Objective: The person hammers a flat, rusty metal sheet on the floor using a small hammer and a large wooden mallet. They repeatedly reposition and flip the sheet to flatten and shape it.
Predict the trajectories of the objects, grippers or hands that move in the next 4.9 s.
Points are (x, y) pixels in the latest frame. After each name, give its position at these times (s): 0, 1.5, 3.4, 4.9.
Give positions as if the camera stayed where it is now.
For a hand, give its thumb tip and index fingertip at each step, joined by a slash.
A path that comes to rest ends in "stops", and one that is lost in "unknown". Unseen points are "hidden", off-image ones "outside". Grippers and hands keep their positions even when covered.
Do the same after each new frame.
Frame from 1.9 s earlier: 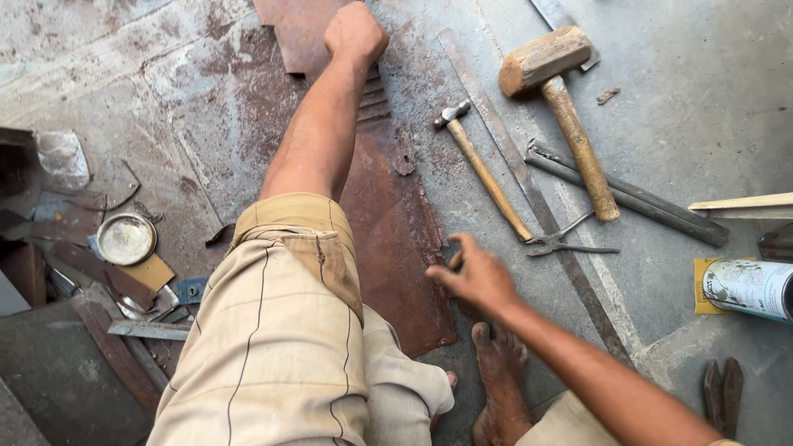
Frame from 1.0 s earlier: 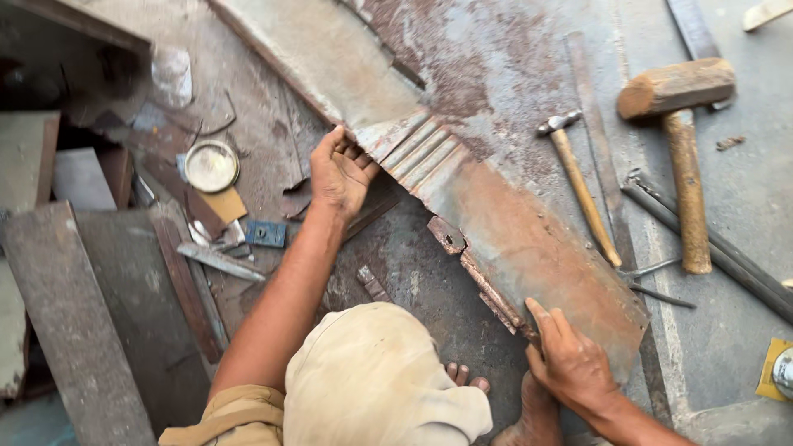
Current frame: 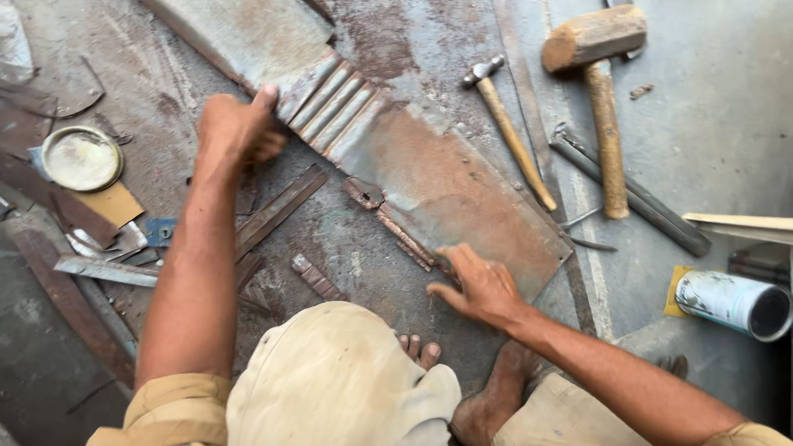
long rusty metal sheet with ribbed middle: (353, 126) (361, 123) (446, 197) (424, 206)
small ball-peen hammer: (511, 131) (439, 86) (467, 225) (455, 270)
left hand: (273, 88)/(271, 122) (345, 133)/(309, 45) unknown
right hand: (439, 273)/(445, 244) (444, 141)/(457, 159) (447, 239)/(439, 257) (438, 314)/(438, 320)

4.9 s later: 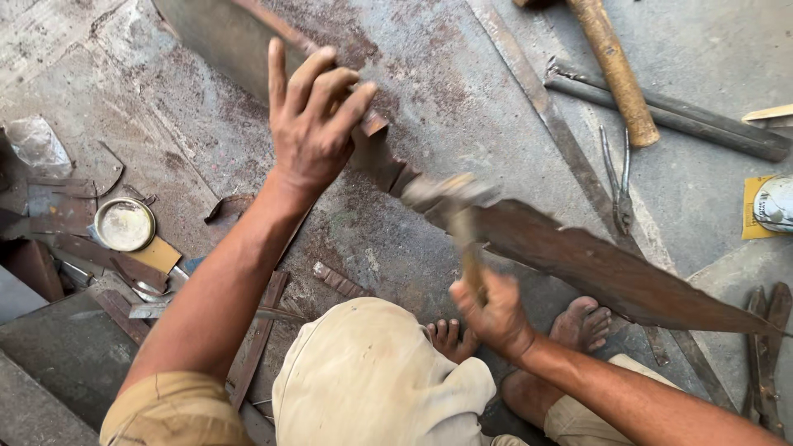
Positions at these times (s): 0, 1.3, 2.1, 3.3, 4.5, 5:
long rusty metal sheet with ribbed middle: (415, 186) (426, 153) (422, 147) (426, 152) (453, 163) (450, 164)
large wooden mallet: (603, 43) outside outside outside outside outside
left hand: (356, 94)/(368, 86) (306, 89)/(284, 105) (306, 86)/(286, 117) (311, 97)/(287, 131) (336, 113)/(317, 141) (335, 115)/(317, 144)
right hand: (456, 289)/(462, 295) (597, 94)/(616, 82) (378, 36)/(404, 16) (466, 93)/(492, 90) (432, 43)/(468, 37) (335, 3)/outside

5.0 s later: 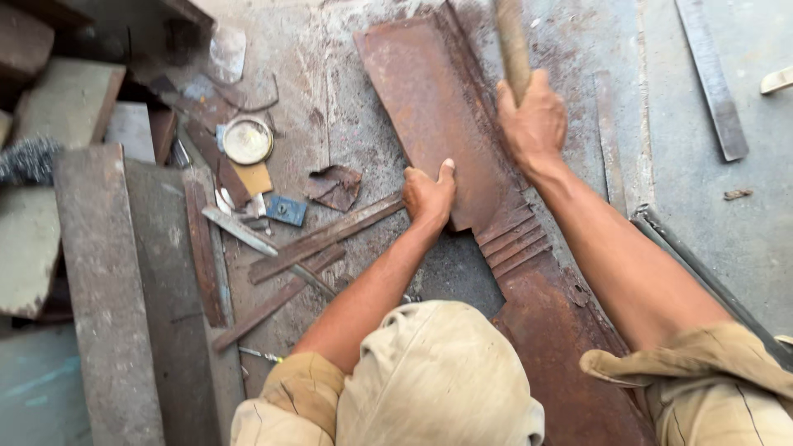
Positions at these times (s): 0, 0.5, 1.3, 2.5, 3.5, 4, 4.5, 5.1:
long rusty metal sheet with ribbed middle: (514, 248) (516, 248) (513, 254) (489, 233) (479, 72) (399, 134) (410, 154) (410, 154)
large wooden mallet: (512, 37) (516, 48) (552, 119) (639, 210) (630, 214) (691, 172) (576, 88) (511, 70)
left hand: (451, 161)/(420, 174) (448, 168)/(420, 186) (446, 169)/(414, 183) (418, 82)/(413, 100) (437, 143)/(434, 143) (329, 182)/(316, 173) (429, 130)/(440, 63) (431, 135)/(442, 70)
right hand: (506, 88)/(527, 93) (511, 91)/(531, 98) (552, 203)/(575, 213) (631, 303)/(648, 317) (572, 283)/(571, 280) (626, 271)/(633, 277) (564, 114)/(597, 104) (567, 122)/(600, 113)

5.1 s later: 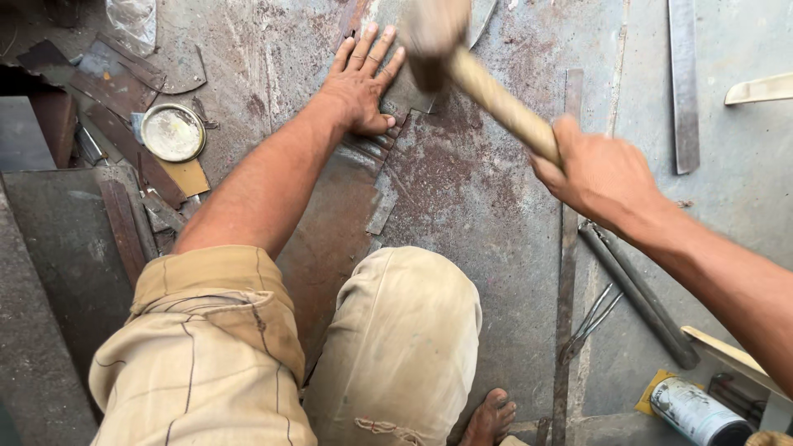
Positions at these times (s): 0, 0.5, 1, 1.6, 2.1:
large wooden mallet: (477, 81) (520, 15) (524, 38) (542, 105) (478, 128)
right hand: (530, 150)/(564, 143) (572, 70)/(614, 50) (557, 120)/(588, 118) (530, 155)/(552, 161) (512, 184)/(534, 189)

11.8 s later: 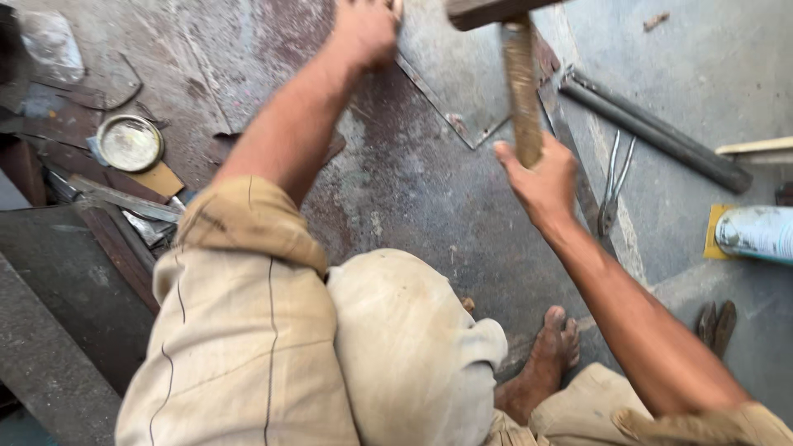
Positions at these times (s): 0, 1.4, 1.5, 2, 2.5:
long rusty metal sheet with ribbed middle: (452, 56) outside outside outside outside
large wooden mallet: (518, 50) (623, 69) (659, 100) (676, 130) (676, 130)
left hand: (388, 40)/(408, 1) (476, 184)/(471, 144) (462, 271)/(465, 224) (404, 326)/(411, 272) (230, 212)/(215, 172)
right hand: (497, 143)/(515, 150) (601, 142)/(617, 163) (644, 163)/(649, 182) (575, 134)/(602, 121) (490, 85)/(486, 93)

